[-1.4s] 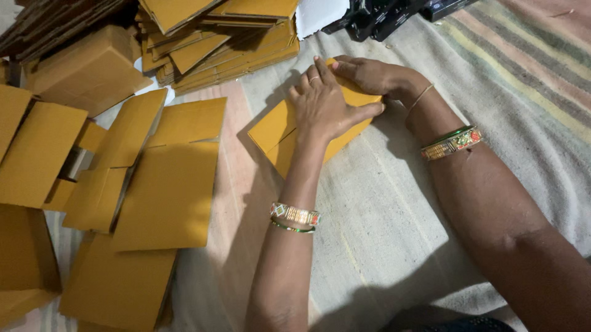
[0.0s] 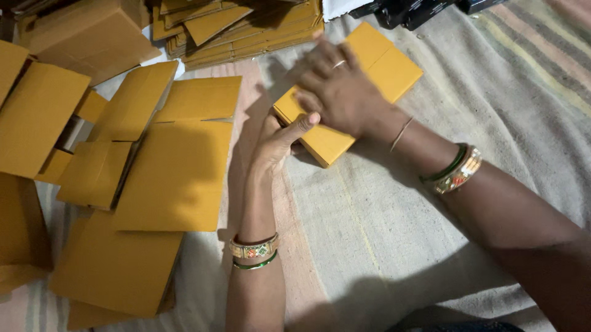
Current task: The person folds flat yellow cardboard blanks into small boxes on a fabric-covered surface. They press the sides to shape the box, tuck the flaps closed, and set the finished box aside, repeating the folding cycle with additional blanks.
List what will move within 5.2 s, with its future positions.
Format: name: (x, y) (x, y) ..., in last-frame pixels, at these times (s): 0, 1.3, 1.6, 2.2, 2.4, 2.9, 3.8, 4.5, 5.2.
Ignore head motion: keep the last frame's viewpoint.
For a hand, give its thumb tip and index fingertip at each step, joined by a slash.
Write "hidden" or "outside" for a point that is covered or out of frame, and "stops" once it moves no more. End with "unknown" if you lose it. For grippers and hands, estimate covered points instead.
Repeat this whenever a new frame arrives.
small yellow cardboard box: (349, 94) (326, 64) (364, 68) (341, 89) (349, 76) (370, 96) (366, 97) (352, 116) (337, 115)
left hand: (313, 118)/(305, 102) (330, 115)/(270, 58) (341, 127)/(284, 64) (345, 124)/(312, 91) (342, 123)/(307, 93) (323, 119)/(338, 99) (327, 120)/(343, 105) (325, 193)/(296, 104) (420, 107)/(348, 41)

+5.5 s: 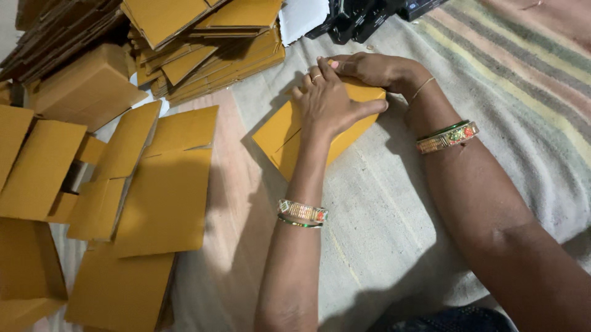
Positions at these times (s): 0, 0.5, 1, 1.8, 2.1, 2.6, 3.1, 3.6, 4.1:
small yellow cardboard box: (319, 122) (332, 118) (321, 104) (322, 116) (329, 107) (333, 99) (336, 100) (334, 96) (331, 101)
left hand: (383, 111)/(318, 60) (350, 144)/(291, 91) (287, 122)/(285, 115) (286, 115)/(295, 120) (292, 119)/(294, 119) (336, 138)/(288, 99) (321, 121)/(289, 94) (320, 129)/(286, 97) (311, 126)/(285, 99)
right hand: (330, 63)/(321, 62) (335, 64)/(330, 62) (338, 53)/(333, 39) (309, 78)/(304, 64) (341, 41)/(344, 41) (281, 94)/(282, 97) (352, 21)/(346, 37) (291, 88)/(288, 88) (356, 21)/(357, 29)

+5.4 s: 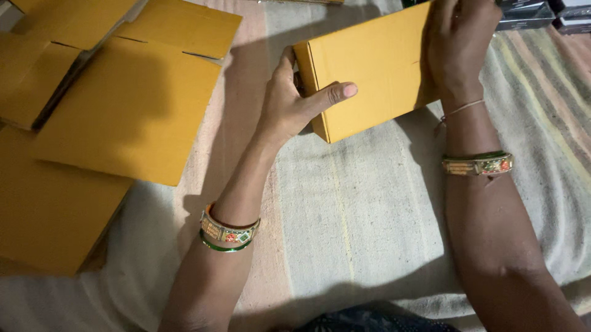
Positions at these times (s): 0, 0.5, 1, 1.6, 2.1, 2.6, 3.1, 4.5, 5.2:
small yellow cardboard box: (374, 72) (382, 71) (369, 62) (357, 80) (369, 77) hidden hidden hidden hidden
yellow cardboard box blank: (140, 92) (140, 92) (140, 92) (140, 92) (140, 92) (140, 92) (140, 92) (340, 36) (398, 61)
left hand: (351, 90)/(317, 47) (355, 100)/(321, 48) (350, 95)/(313, 32) (323, 88)/(358, 60) (323, 86)/(352, 64) (56, 107)/outside (199, 64)/(225, 63) (278, 52)/(253, 35) (247, 38)/outside
right hand: outside/(450, 11) (352, 31)/(346, 34) outside (363, 57)/(345, 31) (425, 20)/(406, 25) outside/(420, 10) (419, 20)/(400, 27) outside (449, 43)/(444, 29)

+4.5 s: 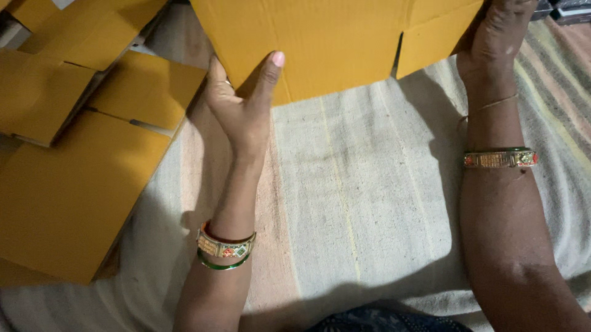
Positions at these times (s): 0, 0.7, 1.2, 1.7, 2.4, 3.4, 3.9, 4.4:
yellow cardboard box blank: (337, 41) (396, 61) (394, 63) (378, 76) (372, 78) (369, 78) (368, 77) (364, 78)
left hand: (277, 59)/(252, 43) (247, 46)/(232, 8) (277, 70)/(271, 17) (277, 95)/(284, 30) (287, 66)/(295, 79) (288, 64)/(286, 55) (290, 62)/(285, 54) (289, 62)/(290, 56)
right hand: outside (447, 39)/(441, 26) (497, 5)/outside (432, 33)/(420, 0) (430, 39)/(441, 34) (418, 45)/(412, 28) (359, 65)/(354, 35) (375, 52)/(375, 12)

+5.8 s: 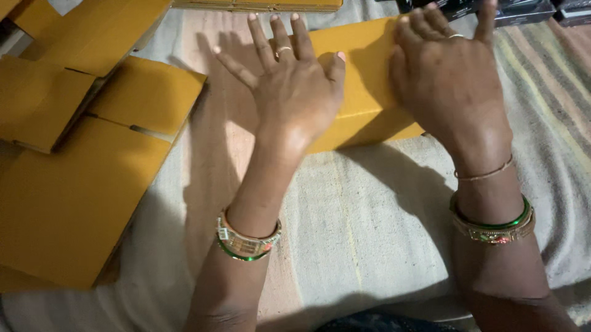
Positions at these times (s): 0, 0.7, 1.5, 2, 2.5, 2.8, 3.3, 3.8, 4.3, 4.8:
yellow cardboard box blank: (365, 83) (364, 82) (369, 81) (369, 58) (359, 46) (364, 70) (353, 81) stops
left hand: (336, 57)/(290, 17) (352, 63)/(330, 20) (302, 61)/(294, 62) (316, 55)/(303, 18) (298, 84)/(285, 35) (301, 121)/(295, 60) (299, 84)/(294, 107) (296, 97)/(292, 95) (293, 96)/(278, 90) (297, 103)/(283, 56)
right hand: (392, 56)/(395, 28) (374, 66)/(371, 24) (426, 34)/(421, 26) (456, 10)/outside (414, 71)/(410, 20) (431, 85)/(415, 56) (434, 54)/(417, 59) (427, 64)/(428, 57) (420, 61)/(427, 49) (400, 9)/(405, 7)

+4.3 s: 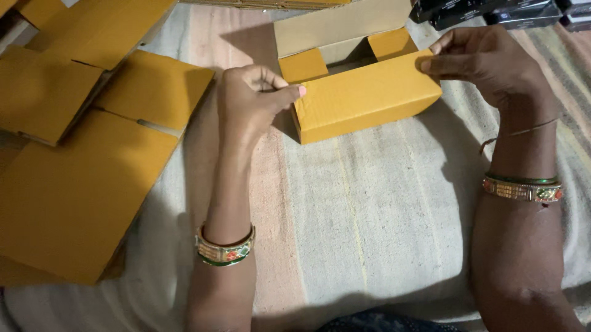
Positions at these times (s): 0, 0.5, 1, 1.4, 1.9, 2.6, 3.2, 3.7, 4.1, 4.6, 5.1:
yellow cardboard box blank: (358, 81) (357, 84) (358, 87) (363, 93) (361, 90) (356, 87) (359, 83) (347, 69) (347, 66) (340, 67) (341, 66)
left hand: (299, 94)/(283, 89) (303, 101)/(289, 55) (305, 97)/(273, 43) (302, 99)/(301, 75) (303, 94)/(300, 87) (302, 111)/(274, 77) (304, 110)/(281, 61) (301, 85)/(255, 28) (361, 122)/(345, 2) (362, 115)/(352, 6) (346, 116)/(332, 13)
right hand: (426, 63)/(433, 51) (408, 10)/(413, 9) (431, 1)/(420, 13) (422, 29)/(410, 30) (407, 45)/(411, 48) (405, 44)/(400, 37) (412, 38)/(403, 29) (423, 14)/outside (417, 15)/(394, 12) (407, 16)/(388, 17) (405, 18)/(386, 13)

